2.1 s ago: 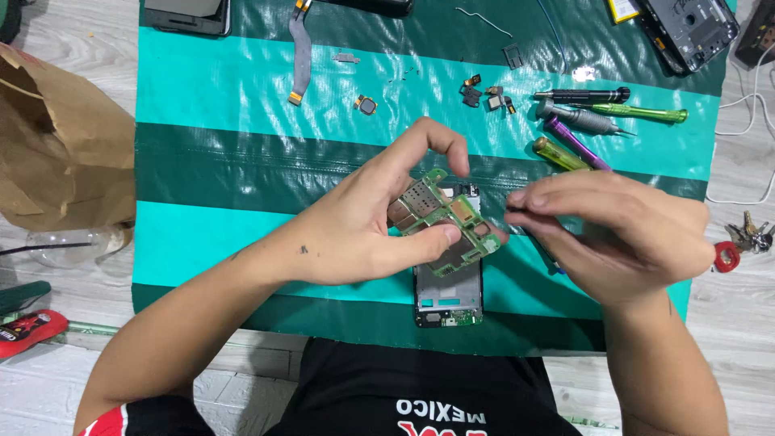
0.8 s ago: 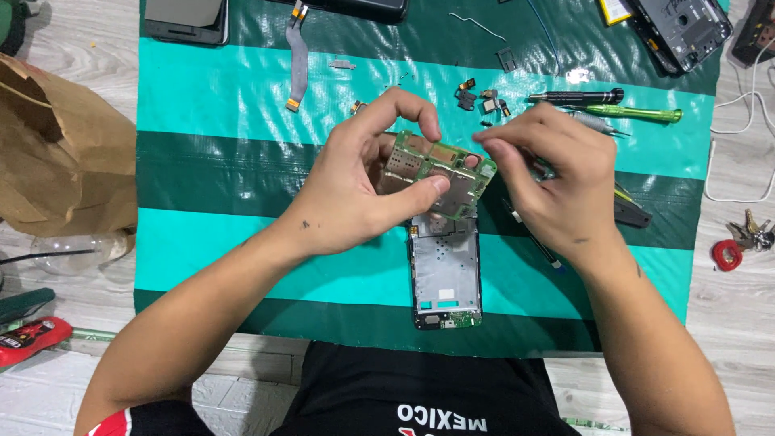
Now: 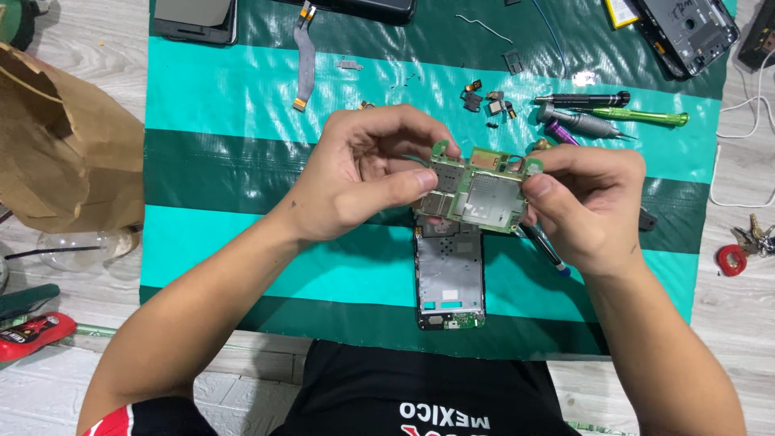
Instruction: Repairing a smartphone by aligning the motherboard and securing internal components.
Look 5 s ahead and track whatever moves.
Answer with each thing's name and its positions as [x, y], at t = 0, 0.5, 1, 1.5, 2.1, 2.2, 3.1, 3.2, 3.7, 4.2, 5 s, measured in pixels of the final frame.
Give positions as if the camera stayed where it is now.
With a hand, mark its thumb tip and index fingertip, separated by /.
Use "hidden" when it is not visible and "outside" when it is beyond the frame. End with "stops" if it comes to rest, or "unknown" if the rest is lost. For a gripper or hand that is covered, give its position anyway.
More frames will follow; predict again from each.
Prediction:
green phone motherboard: [475, 191] [476, 191] [472, 192] [414, 174] [359, 158] stops
open phone chassis with silver plate: [449, 259] [449, 259] [449, 259] [449, 259] [449, 259] [449, 259] [434, 199] [434, 198] [434, 198] [433, 200] [431, 194]
black screwdriver with blue cap: [544, 245] [544, 245] [544, 245] [544, 245] [544, 245] [544, 245] [512, 189] [513, 188] [515, 253] [497, 279] [504, 301]
small green charging board: [463, 321] [463, 321] [463, 321] [463, 321] [463, 321] [463, 321] [442, 265] stops
left hand: [433, 178]/[448, 149] [436, 161]/[444, 154] [432, 150]/[445, 149] [393, 129]/[393, 130] [404, 197]/[390, 180] [412, 214]/[393, 195] [412, 180]/[406, 157] [419, 194]/[400, 190] [437, 279]/[438, 249] [443, 291]/[439, 262] [422, 282]/[428, 254]
right hand: [529, 177]/[518, 185] [528, 185]/[518, 183] [518, 173]/[513, 188] [513, 192]/[516, 187] [508, 221]/[540, 214] [512, 223]/[546, 219] [513, 200]/[507, 192] [513, 198]/[507, 188] [495, 272]/[491, 259] [492, 296]/[501, 292] [489, 310]/[478, 294]

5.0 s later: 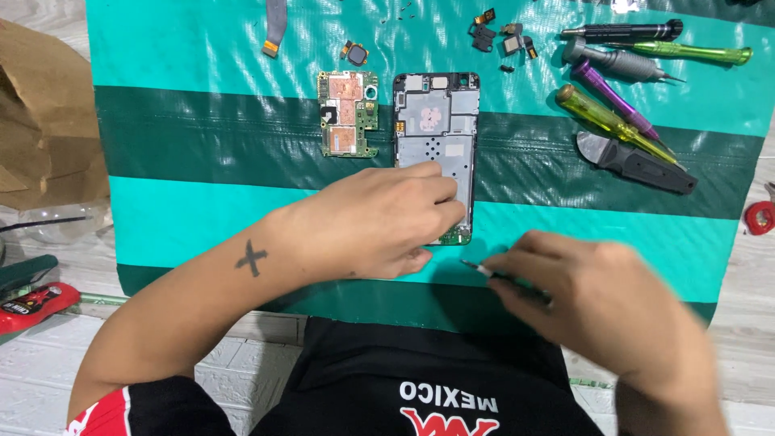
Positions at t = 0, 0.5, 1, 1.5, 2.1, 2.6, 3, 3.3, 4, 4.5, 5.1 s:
open phone chassis with silver plate: [435, 157] [438, 157] [444, 157] [443, 145] [442, 145] [397, 157] [393, 134] [390, 128] [436, 147] [442, 132] [440, 133]
black screwdriver with blue cap: [518, 286] [503, 290] [582, 238] [479, 210] [448, 227] [429, 246] [445, 248] [449, 241] [463, 238] [474, 203] [435, 221]
small green charging board: [452, 237] [452, 237] [452, 237] [440, 225] hidden hidden hidden hidden hidden [441, 215] hidden
left hand: [424, 258]/[430, 228] [433, 250]/[424, 228] [431, 256]/[429, 226] [414, 248]/[423, 212] [406, 240]/[414, 214] [436, 268]/[502, 266] [469, 291]/[453, 237] [458, 262]/[480, 243] [413, 238]/[416, 202] [413, 226]/[414, 190] [414, 227]/[415, 194]
right hand: [500, 291]/[487, 272] [478, 274]/[476, 256] [543, 262]/[513, 227] [449, 234]/[462, 213] [430, 244]/[431, 225] [450, 243]/[427, 206] [445, 272]/[445, 235] [452, 253]/[469, 243] [449, 249]/[448, 248] [455, 212]/[458, 211] [451, 221]/[440, 187]

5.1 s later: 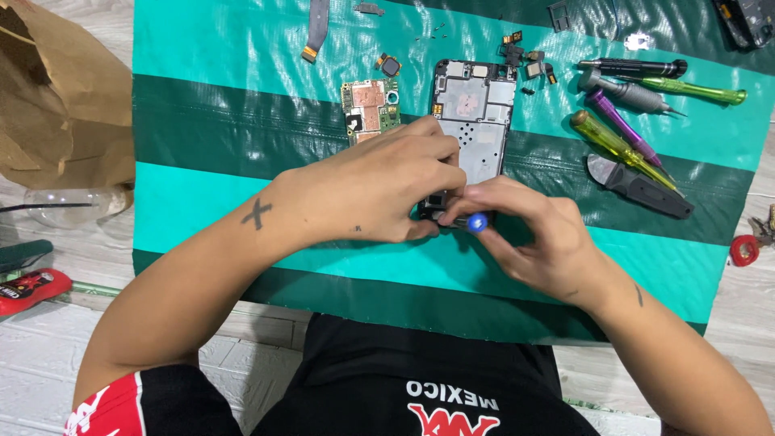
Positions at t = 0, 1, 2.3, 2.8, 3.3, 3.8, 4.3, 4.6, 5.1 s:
open phone chassis with silver plate: [471, 143] [472, 137] [474, 144] [480, 141] [480, 141] [480, 138] [478, 138] [478, 139] [480, 129]
black screwdriver with blue cap: [466, 222] hidden [540, 192] [533, 183] [530, 200] [514, 201] [508, 207] hidden hidden
left hand: [432, 231]/[436, 200] [475, 263]/[546, 133] [439, 201]/[440, 215] [427, 34]/[425, 29] [462, 217]/[471, 191] [460, 231]/[457, 203] [457, 231]/[455, 200] [458, 230]/[458, 203] [482, 223]/[540, 140]
right hand: [472, 226]/[469, 191] [476, 224]/[469, 217] [554, 186]/[578, 166] [536, 178]/[552, 157] [511, 203]/[525, 188] [510, 201]/[520, 192] [515, 202]/[511, 199] [520, 236]/[502, 232] [524, 223]/[505, 227]

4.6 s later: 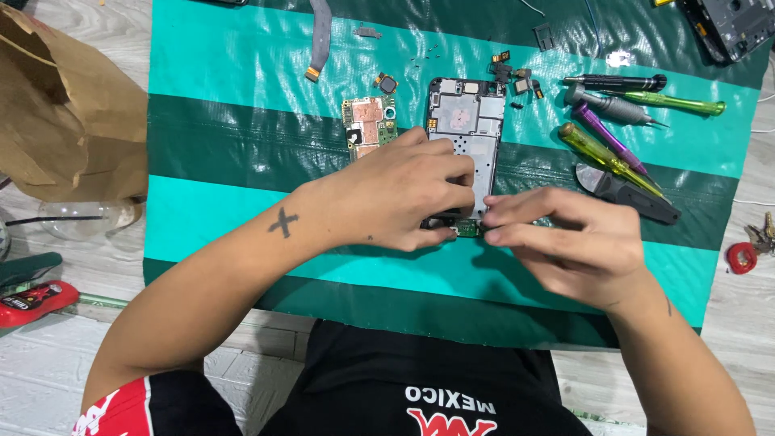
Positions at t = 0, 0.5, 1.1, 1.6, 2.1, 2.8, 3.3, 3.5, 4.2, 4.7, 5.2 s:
open phone chassis with silver plate: [465, 150] [464, 141] [459, 143] [466, 129] [463, 141] stops
black screwdriver with blue cap: hidden hidden hidden hidden [513, 217] [522, 220] [528, 222] [527, 218] hidden hidden [534, 227]
left hand: [452, 237]/[451, 210] [473, 228]/[523, 151] [498, 236]/[554, 134] [527, 229]/[558, 139] [472, 230]/[471, 216] [490, 204]/[477, 205] [467, 223]/[465, 211] [471, 223]/[464, 213] [473, 224]/[467, 214] [480, 231]/[476, 209] [481, 195]/[480, 192]
right hand: [506, 239]/[489, 236] [509, 226]/[492, 231] [501, 235]/[488, 230] [503, 241]/[497, 229] [509, 231]/[498, 230] [520, 225]/[522, 215] [509, 222]/[516, 206] [505, 220]/[511, 204] [504, 220]/[503, 210] [508, 237]/[486, 225] [530, 224]/[545, 209]

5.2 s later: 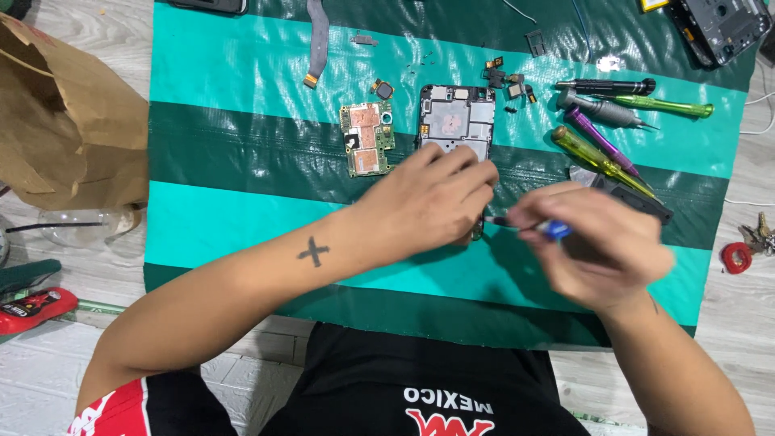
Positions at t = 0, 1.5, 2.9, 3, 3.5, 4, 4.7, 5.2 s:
open phone chassis with silver plate: [455, 139] [434, 151] [453, 145] [453, 147] [452, 150] [453, 150] [455, 147] [452, 161]
black screwdriver with blue cap: [527, 225] hidden hidden hidden [510, 217] [523, 224] [542, 232] [539, 220]
left hand: [476, 196]/[475, 193] [452, 262]/[467, 220] [480, 245]/[476, 243] [486, 256]/[481, 242] [496, 256]/[503, 239] [475, 246]/[479, 235] [487, 213]/[494, 202] [405, 60]/[403, 55]
right hand: [524, 223]/[537, 207] [509, 246]/[486, 241] [498, 266]/[478, 251] [483, 273]/[482, 254] [497, 255]/[482, 243] [501, 253]/[492, 242] [552, 232]/[558, 223] [546, 215]/[559, 188]

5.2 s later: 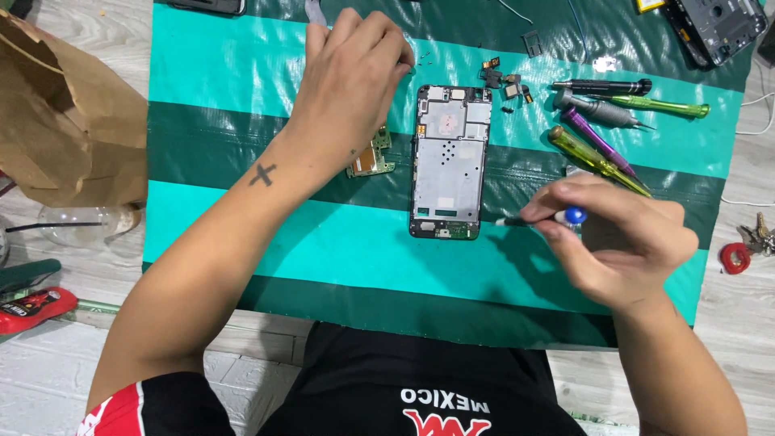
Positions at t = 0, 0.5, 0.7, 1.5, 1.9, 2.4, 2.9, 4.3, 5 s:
open phone chassis with silver plate: [449, 161] [449, 161] [452, 149] [464, 156] [464, 156] [464, 156] [464, 156] [464, 156] [447, 152]
black screwdriver with blue cap: [535, 219] [533, 226] [533, 228] [562, 220] [580, 231] hidden hidden hidden [454, 230]
small green charging board: hidden [461, 230] [464, 231] [509, 225] [513, 240] [521, 257] [517, 242] [560, 65] [560, 65]
left hand: [402, 61]/[400, 56] [457, 255]/[461, 210] [453, 246]/[456, 211] [500, 242]/[512, 210] [494, 265]/[514, 224] [496, 273]/[502, 249] [498, 267]/[500, 239] [406, 237]/[412, 219] [405, 209]/[406, 204]
right hand: [542, 214]/[555, 187] [531, 218]/[539, 205] [536, 219]/[541, 206] [517, 241]/[521, 210] [523, 252]/[540, 225] [543, 255]/[541, 258] [523, 260]/[538, 254] [603, 66]/[592, 34] [433, 250]/[447, 224]

